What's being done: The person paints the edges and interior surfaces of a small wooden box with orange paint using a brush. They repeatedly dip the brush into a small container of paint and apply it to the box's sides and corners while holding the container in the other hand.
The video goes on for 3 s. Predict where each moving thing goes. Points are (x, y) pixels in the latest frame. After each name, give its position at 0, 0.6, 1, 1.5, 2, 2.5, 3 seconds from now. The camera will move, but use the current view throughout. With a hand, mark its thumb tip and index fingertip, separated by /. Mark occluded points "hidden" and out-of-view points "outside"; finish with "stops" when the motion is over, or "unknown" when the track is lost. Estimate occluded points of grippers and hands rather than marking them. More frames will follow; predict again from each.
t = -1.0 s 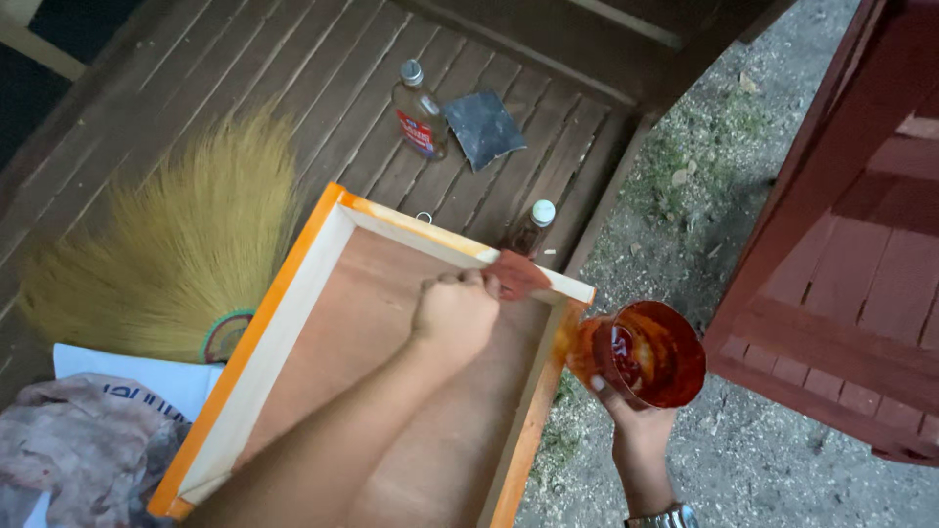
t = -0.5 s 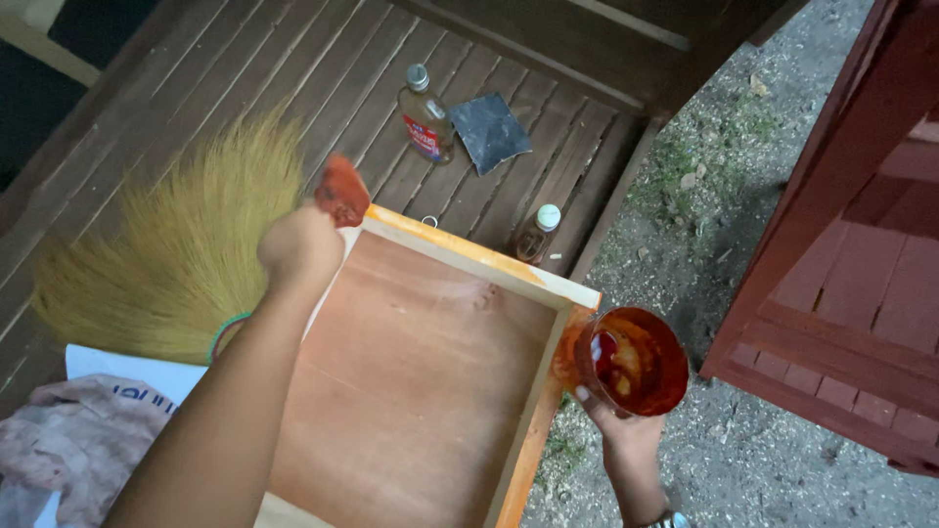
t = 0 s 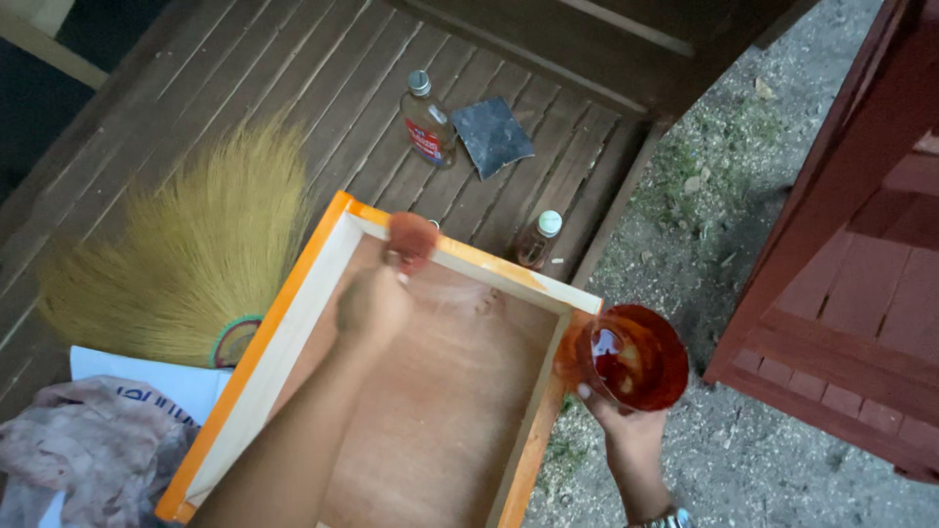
paint brush with orange-stained bristles: (409, 242) (414, 248) (385, 227) (514, 284) (505, 271) (569, 317) (527, 275)
round plastic container of orange paint: (627, 359) (626, 349) (642, 373) (656, 392) (685, 407) (681, 408) (681, 388)
dark varnish bottle with red and blue label: (536, 243) (536, 243) (536, 243) (536, 243) (529, 235) (531, 189) (531, 189)
left hand: (395, 270)/(392, 257) (402, 278)/(398, 271) (374, 253)/(374, 254) (528, 332)/(526, 335) (497, 303)/(494, 305) (535, 351)/(540, 320) (521, 314)/(502, 281)
right hand: (583, 391)/(622, 349) (584, 382)/(620, 342) (600, 405)/(634, 364) (610, 421)/(649, 384) (639, 433)/(673, 394) (638, 430)/(682, 391) (637, 411)/(677, 376)

